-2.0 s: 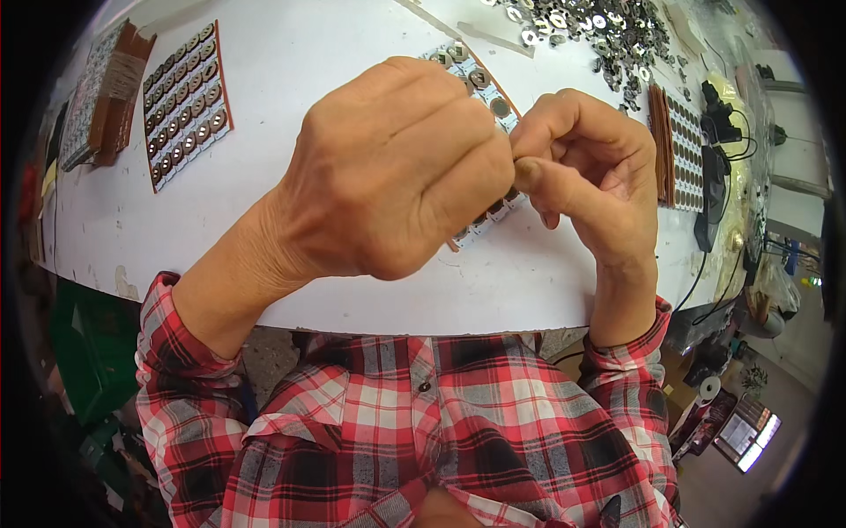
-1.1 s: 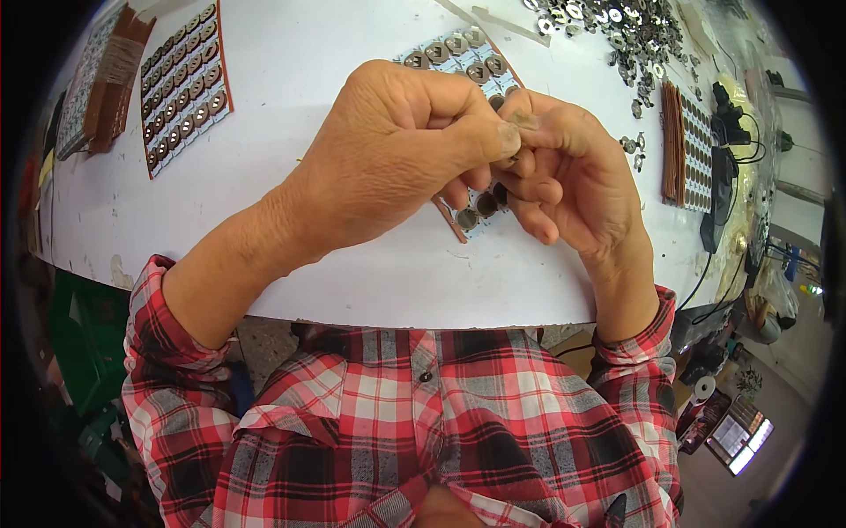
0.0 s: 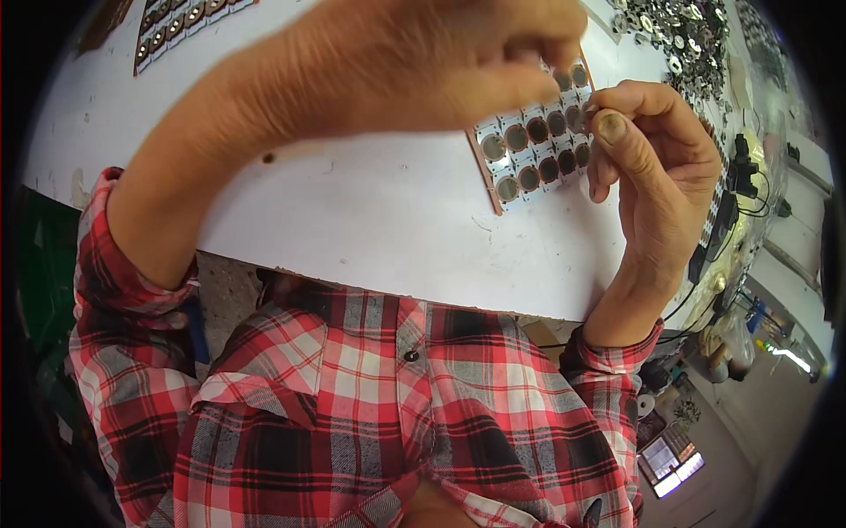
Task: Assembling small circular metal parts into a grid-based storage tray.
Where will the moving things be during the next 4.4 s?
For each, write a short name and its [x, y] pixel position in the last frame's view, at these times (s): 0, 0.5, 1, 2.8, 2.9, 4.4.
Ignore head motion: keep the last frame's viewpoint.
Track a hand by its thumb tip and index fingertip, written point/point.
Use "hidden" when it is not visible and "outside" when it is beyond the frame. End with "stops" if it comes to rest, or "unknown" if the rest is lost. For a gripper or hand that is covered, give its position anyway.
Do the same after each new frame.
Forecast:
small round metal clip: [591, 116] [509, 107] [500, 109] stops
small round metal clip: hidden hidden hidden [635, 156] [635, 156] [551, 105]
left hand: [511, 76]/[521, 58] [484, 121]/[503, 54] [478, 84]/[467, 41] [469, 156]/[554, 59] [470, 155]/[552, 58] [506, 109]/[576, 95]
right hand: [605, 116]/[599, 94] [536, 108]/[536, 81] [532, 113]/[531, 90] [683, 138]/[674, 132] [685, 141]/[676, 135] [570, 108]/[565, 86]

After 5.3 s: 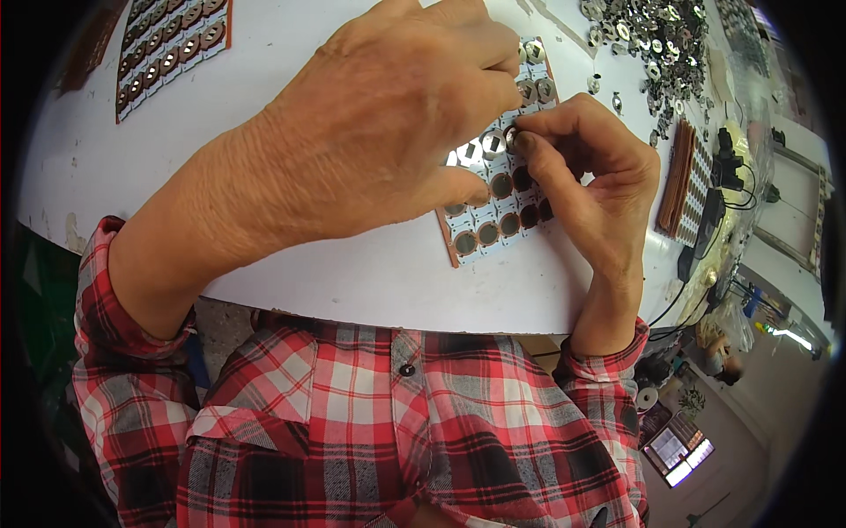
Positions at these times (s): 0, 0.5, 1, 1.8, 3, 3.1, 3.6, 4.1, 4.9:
small round metal clip: [594, 83] [594, 83] [591, 76] [532, 138] [507, 62] stops
small round metal clip: [617, 103] [617, 103] [617, 103] [617, 103] [598, 111] [615, 104] [611, 103] [556, 125] [551, 128]
left hand: [490, 128]/[545, 82] [465, 184]/[539, 115] [442, 184]/[505, 113] [463, 183]/[538, 113] [434, 197]/[501, 106] [432, 195]/[503, 105] [428, 184]/[502, 97] [437, 181]/[505, 95] [436, 195]/[503, 116]
right hand: [534, 143]/[532, 134] [521, 148]/[518, 140] [598, 90]/[599, 75] [543, 145]/[539, 125] [601, 124]/[605, 107] [638, 123]/[643, 106] [617, 110]/[613, 89] [561, 127]/[563, 108] [559, 130]/[556, 117]

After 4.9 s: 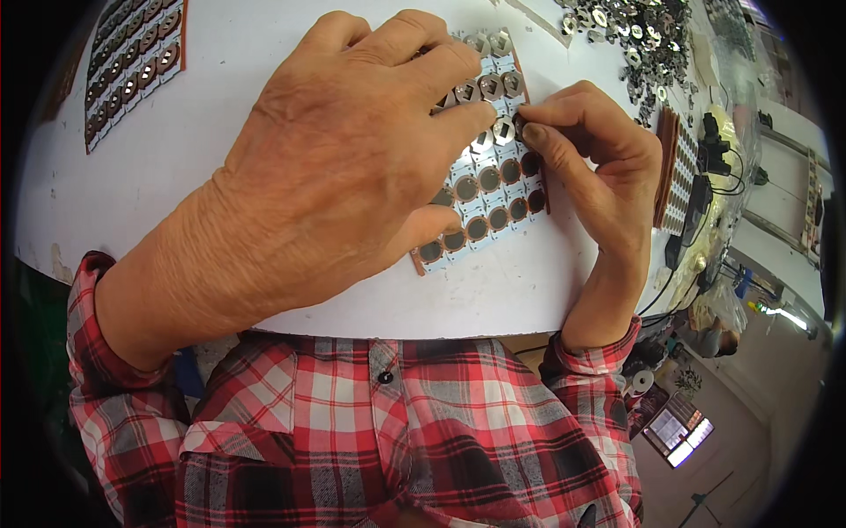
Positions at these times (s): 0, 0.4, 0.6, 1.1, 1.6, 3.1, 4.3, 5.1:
light blue grid tray with orange edges: [465, 143] [430, 86] [433, 77] [433, 81] [447, 85] [468, 106] [470, 119] [475, 121]
small round metal clip: [521, 124] [529, 93] stops
small round metal clip: hidden [630, 160] [633, 162] [571, 139] [580, 149] [444, 173] [444, 181] [447, 185]
left hand: [405, 200]/[469, 114] [375, 143]/[439, 47] [369, 134]/[435, 39] [375, 145]/[454, 44] [393, 147]/[453, 28] [397, 124]/[440, 77] [419, 147]/[447, 93] [426, 154]/[457, 88]
right hand: [532, 125]/[528, 111] [680, 121]/[679, 109] [645, 151]/[642, 148] [594, 141]/[597, 128] [591, 145]/[585, 138] [454, 164]/[451, 141] [462, 180]/[460, 130] [464, 182]/[467, 135]

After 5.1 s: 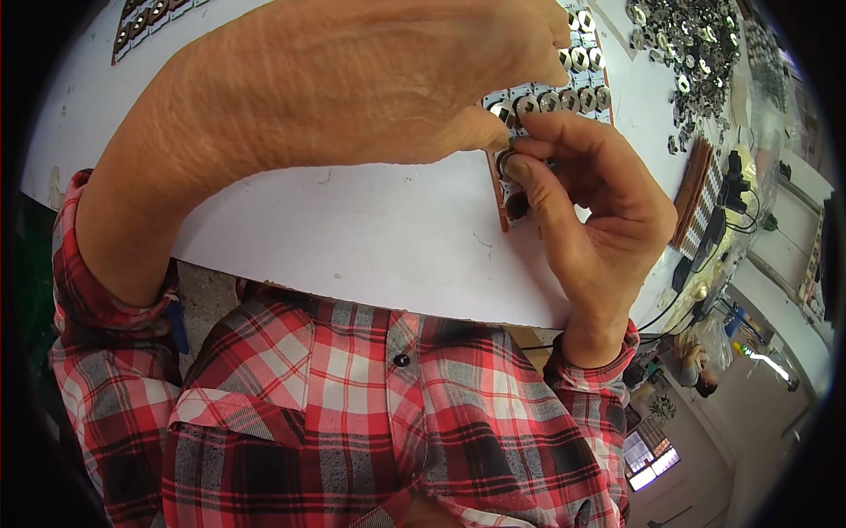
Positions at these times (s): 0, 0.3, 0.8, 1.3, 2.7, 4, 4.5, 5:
light blue grid tray with orange edges: [556, 106] [558, 108] [536, 98] [533, 98] [536, 98] [557, 103] stops
small round metal clip: hidden hidden [631, 115] [652, 113] [639, 94] [539, 158] [531, 155] [505, 137]
left hand: [501, 126]/[543, 70] [481, 125]/[561, 67] [444, 101]/[559, 69] [438, 115]/[547, 67] [436, 111]/[544, 75] [493, 130]/[562, 68] [495, 123]/[555, 64] [534, 153]/[594, 93]
right hand: [521, 165]/[533, 119] [626, 124]/[633, 107] [685, 142]/[683, 127] [734, 147]/[710, 162] [654, 97]/[652, 91] [557, 154]/[549, 131] [547, 153]/[544, 139] [616, 113]/[615, 94]

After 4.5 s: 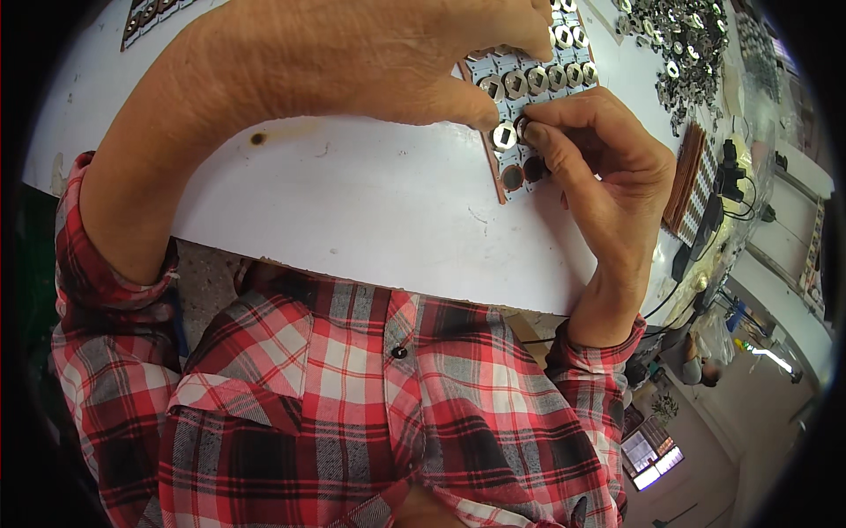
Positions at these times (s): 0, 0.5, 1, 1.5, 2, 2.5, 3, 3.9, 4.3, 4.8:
light blue grid tray with orange edges: [545, 82] [544, 75] [539, 71] [522, 75] [516, 71] [516, 71] [516, 71] [507, 69] stops
small round metal clip: [504, 136] [504, 136] [504, 136] [504, 136] [446, 88] [446, 85] [455, 106] [439, 97] [446, 109] hidden
small round metal clip: [524, 129] [502, 120] stops
left hand: [488, 101]/[543, 46] [525, 123]/[577, 64] [519, 81]/[592, 44] [435, 115]/[473, 77] [435, 93]/[441, 82] [429, 89]/[444, 69] [436, 112]/[442, 89] [440, 100]/[424, 88] [442, 106]/[471, 86] [454, 112]/[491, 98]
right hand: [540, 133]/[537, 120] [604, 93]/[602, 76] [648, 93]/[646, 85] [557, 118]/[579, 86] [551, 118]/[574, 85] [549, 120]/[572, 87] [559, 116]/[571, 84] [549, 109]/[564, 74] stops

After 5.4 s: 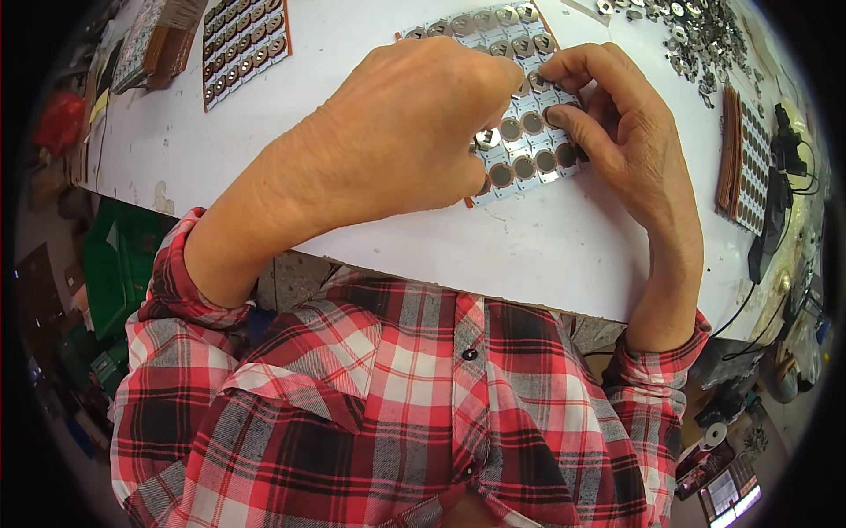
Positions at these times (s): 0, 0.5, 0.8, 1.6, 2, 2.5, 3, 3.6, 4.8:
small round metal clip: hidden [463, 135] [465, 124] [469, 94] [506, 120] [522, 151] [500, 129] [503, 140] [505, 151]
left hand: [460, 139]/[472, 113] [454, 157]/[471, 122] [441, 135]/[460, 110] [443, 86]/[465, 76] [463, 123]/[475, 88] [485, 171]/[489, 138] [469, 145]/[474, 119] [458, 98]/[450, 61] [443, 119]/[456, 63]
right hand: [560, 113]/[554, 72] [556, 114]/[551, 71] [557, 115]/[550, 73] [562, 103]/[550, 86] [538, 110]/[497, 121] [538, 122]/[534, 139] [512, 117]/[503, 104] [512, 136]/[507, 123] [512, 148]/[510, 127]

